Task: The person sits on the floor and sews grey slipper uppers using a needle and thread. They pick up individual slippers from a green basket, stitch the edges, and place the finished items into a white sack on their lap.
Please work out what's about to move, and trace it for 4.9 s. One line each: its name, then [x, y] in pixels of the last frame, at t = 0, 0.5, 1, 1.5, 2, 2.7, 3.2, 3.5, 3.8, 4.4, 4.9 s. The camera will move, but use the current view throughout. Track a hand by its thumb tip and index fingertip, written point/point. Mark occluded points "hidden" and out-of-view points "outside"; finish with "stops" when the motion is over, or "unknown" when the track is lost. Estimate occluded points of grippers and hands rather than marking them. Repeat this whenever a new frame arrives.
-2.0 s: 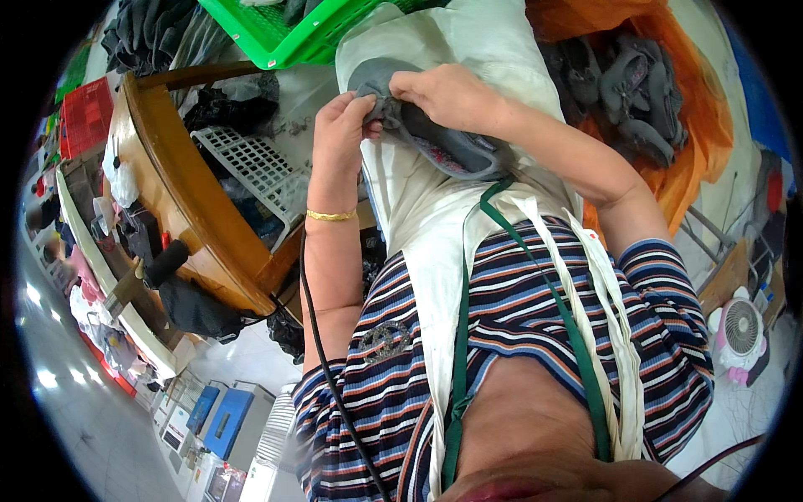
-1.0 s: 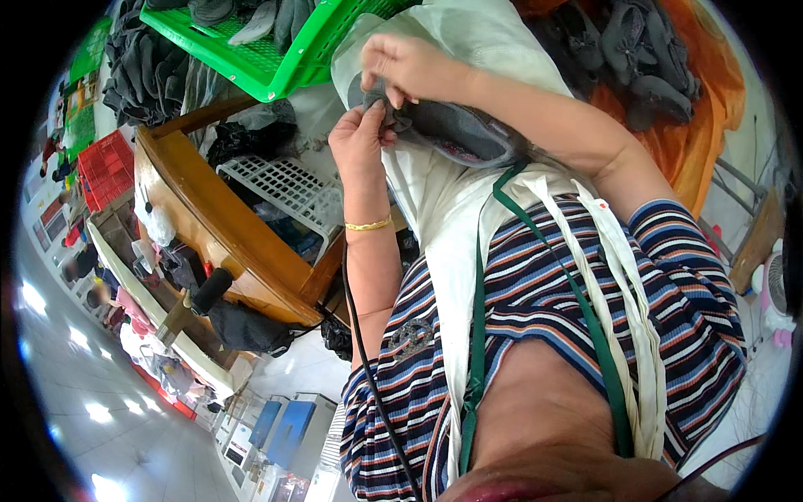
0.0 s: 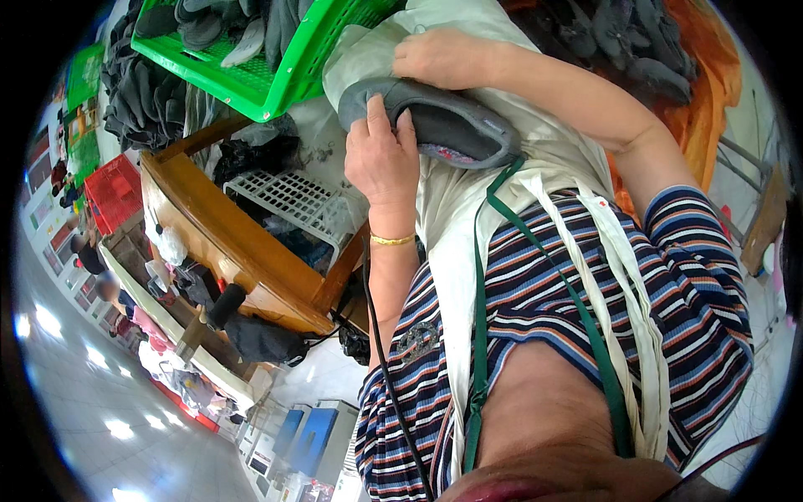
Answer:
grey slipper with bow: [433, 122] [429, 128] [430, 121] [402, 153] [438, 157] [437, 144] [436, 160] [439, 162] [439, 147] [439, 141] [435, 139]
needle with thread: [365, 70] [366, 63] [365, 59] [383, 77] [436, 100] [492, 104] [427, 95] [420, 107] [485, 80] [556, 51] hidden
left hand: [406, 117]/[378, 97] [385, 121]/[372, 100] [382, 108]/[359, 88] [376, 95]/[379, 77] [423, 99]/[426, 86] [423, 92]/[427, 98] [431, 110]/[428, 116] [427, 101]/[430, 108] [414, 99]/[418, 105] [431, 99]/[428, 91] [425, 91]/[417, 84]
right hand: [413, 73]/[412, 69] [358, 38]/[353, 55] [353, 46]/[362, 60] [379, 51]/[395, 74] [434, 99]/[444, 119] [506, 118]/[498, 113] [443, 95]/[443, 91] [434, 101]/[432, 96] [488, 68]/[483, 73] [559, 52]/[558, 58] [702, 127]/[691, 112]

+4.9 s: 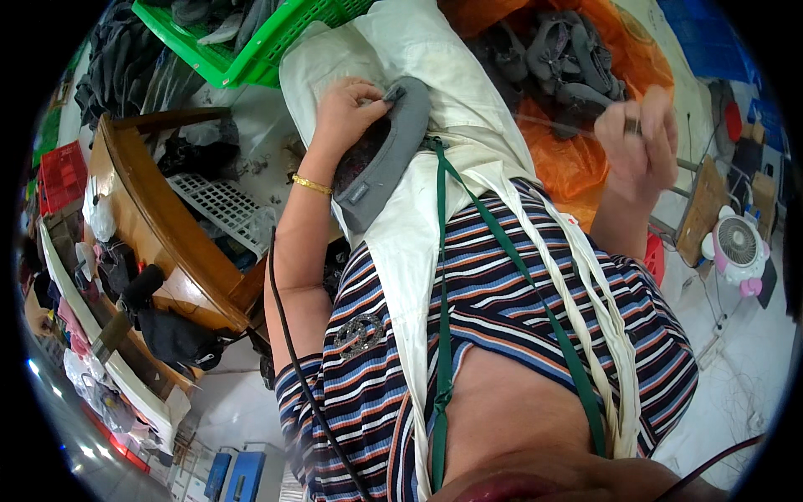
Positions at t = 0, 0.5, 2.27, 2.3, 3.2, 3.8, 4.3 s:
left hand: [383, 105]/[377, 97] [382, 95]/[385, 101] [396, 121]/[378, 130] [399, 124]/[377, 131] [392, 110]/[388, 107] [394, 103]/[390, 98] [381, 100]/[377, 102]
right hand: [651, 135]/[642, 122] [516, 190]/[512, 190] [516, 65]/[516, 69] [516, 65]/[516, 69] [540, 40]/[539, 44] outside [417, 101]/[424, 90]

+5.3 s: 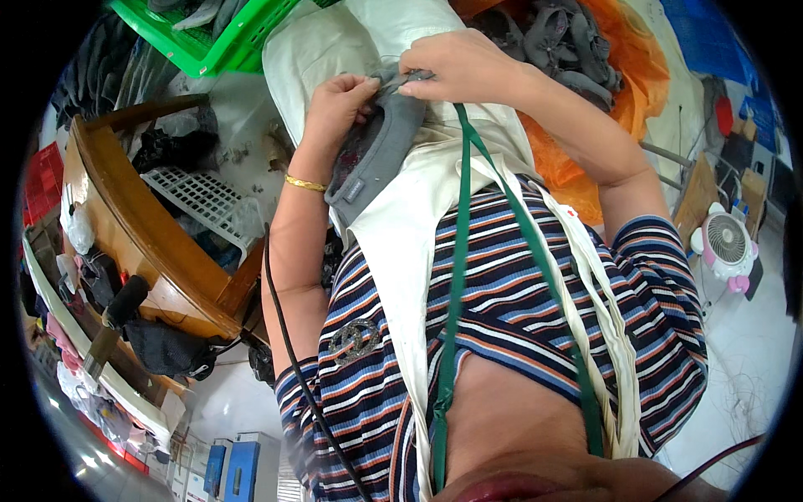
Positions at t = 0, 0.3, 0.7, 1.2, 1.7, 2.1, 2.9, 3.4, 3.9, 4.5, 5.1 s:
grey slipper with bow: [378, 144] [381, 147] [382, 148] [374, 145] [377, 137] [380, 139] [373, 140] [376, 122] [362, 101] [363, 126] [359, 127]
needle with thread: hidden hidden hidden hidden [439, 66] [554, 30] [566, 22] hidden hidden [422, 95] [418, 96]
small metal scissors: [412, 78] [401, 79] [397, 80] [430, 126] [413, 124] stops
left hand: [376, 81]/[376, 88] [378, 82]/[379, 90] [380, 82]/[382, 90] [367, 77]/[372, 82] [360, 85]/[361, 90] [381, 100]/[378, 104] [374, 113]/[363, 119] [377, 124]/[370, 115] [373, 115]/[373, 107] [350, 129]/[355, 128] [357, 128]/[360, 129]
right hand: [409, 85]/[415, 70] [405, 86]/[413, 73] [401, 87]/[411, 77] [417, 144]/[412, 116] [445, 70]/[445, 72] [557, 34]/[547, 37] [574, 16]/[575, 25] [403, 78]/[399, 61] [386, 126]/[378, 113] [402, 111]/[403, 85] [402, 114]/[396, 91]

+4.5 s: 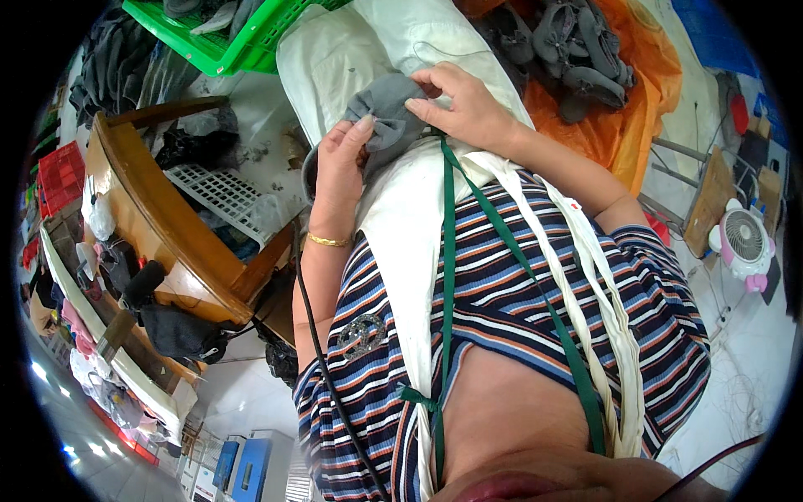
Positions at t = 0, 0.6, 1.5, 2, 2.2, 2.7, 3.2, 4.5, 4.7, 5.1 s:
grey slipper with bow: [376, 123] [377, 123] [595, 38] stops
small grey fabric bow: hidden hidden hidden hidden hidden [386, 85] [383, 103] [385, 138] [388, 141] [401, 140]
needle with thread: [433, 92] [430, 93] [573, 66] [446, 56] [426, 68] hidden hidden [397, 127] [396, 129] [405, 122]
left hand: [363, 126]/[369, 124] [370, 125]/[373, 126] [380, 94]/[375, 93] [371, 88]/[372, 85] [369, 87]/[373, 80] [369, 98]/[361, 91] [381, 111]/[382, 101] [386, 143]/[383, 127] [392, 146]/[388, 131] [401, 148]/[398, 134]
right hand: [413, 107]/[414, 82] [414, 111]/[409, 89] [575, 68]/[560, 67] [446, 59]/[444, 60] [427, 76]/[428, 69] [389, 80]/[404, 100] [399, 106]/[397, 98] [415, 131]/[399, 131] [412, 134]/[402, 135] [409, 132]/[406, 126]

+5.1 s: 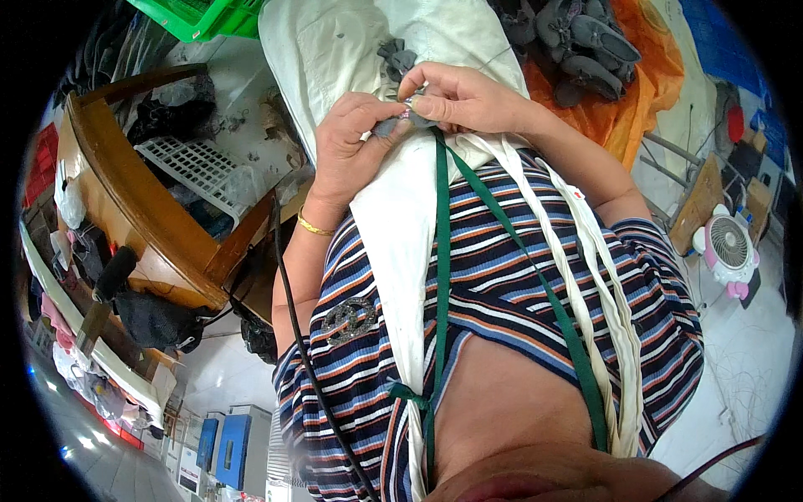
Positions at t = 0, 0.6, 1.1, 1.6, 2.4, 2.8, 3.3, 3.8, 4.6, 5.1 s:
grey slipper: hidden hidden hidden hidden hidden hidden [352, 98] [338, 76] [341, 85] [341, 86]
small grey fabric bow: [403, 118] [388, 104] [376, 54] [422, 26] [452, 24] outside [333, 27] [337, 29] [346, 92] [349, 94]
needle with thread: [409, 99] [498, 31] outside [432, 21] [477, 34] [486, 2] [431, 12] [362, 35] [361, 67] [365, 69]
left hand: [402, 126]/[400, 111] [400, 109]/[396, 96] [365, 64]/[369, 50] [418, 32]/[414, 24] unknown
right hand: [414, 111]/[409, 103] [403, 97]/[403, 88] outside [438, 33]/[438, 23] [472, 39]/[481, 32] [490, 7]/[487, 8] [369, 33]/[372, 19] [367, 42]/[368, 41] [380, 73]/[378, 69] [381, 73]/[379, 69]

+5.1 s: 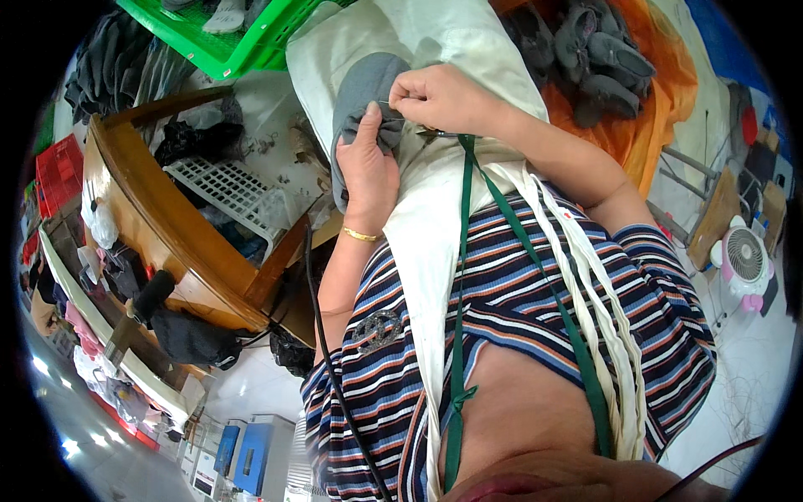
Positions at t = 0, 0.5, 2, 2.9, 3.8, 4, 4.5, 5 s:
grey slipper: [365, 119] [368, 119] [418, 85] [417, 81] [415, 80] [416, 80] [410, 75] [407, 76]
small grey fabric bow: [373, 127] [373, 125] [423, 79] [406, 99] [410, 106] [412, 107] [434, 104] [435, 103]
needle with thread: [385, 103] [387, 100] [461, 42] [552, 43] [427, 114] [427, 114] [435, 120] [439, 120]
left hand: [372, 107]/[372, 102] [371, 105]/[376, 98] [431, 85]/[420, 79] [409, 111]/[410, 109] [401, 110]/[418, 112] [402, 112]/[418, 111] [423, 120]/[423, 115] [424, 120]/[424, 114]
right hand: [401, 106]/[398, 102] [401, 107]/[400, 103] [466, 40]/[461, 52] [577, 34]/[576, 31] [445, 118]/[434, 112] [444, 119]/[434, 113] [444, 123]/[444, 127] [444, 123]/[444, 125]

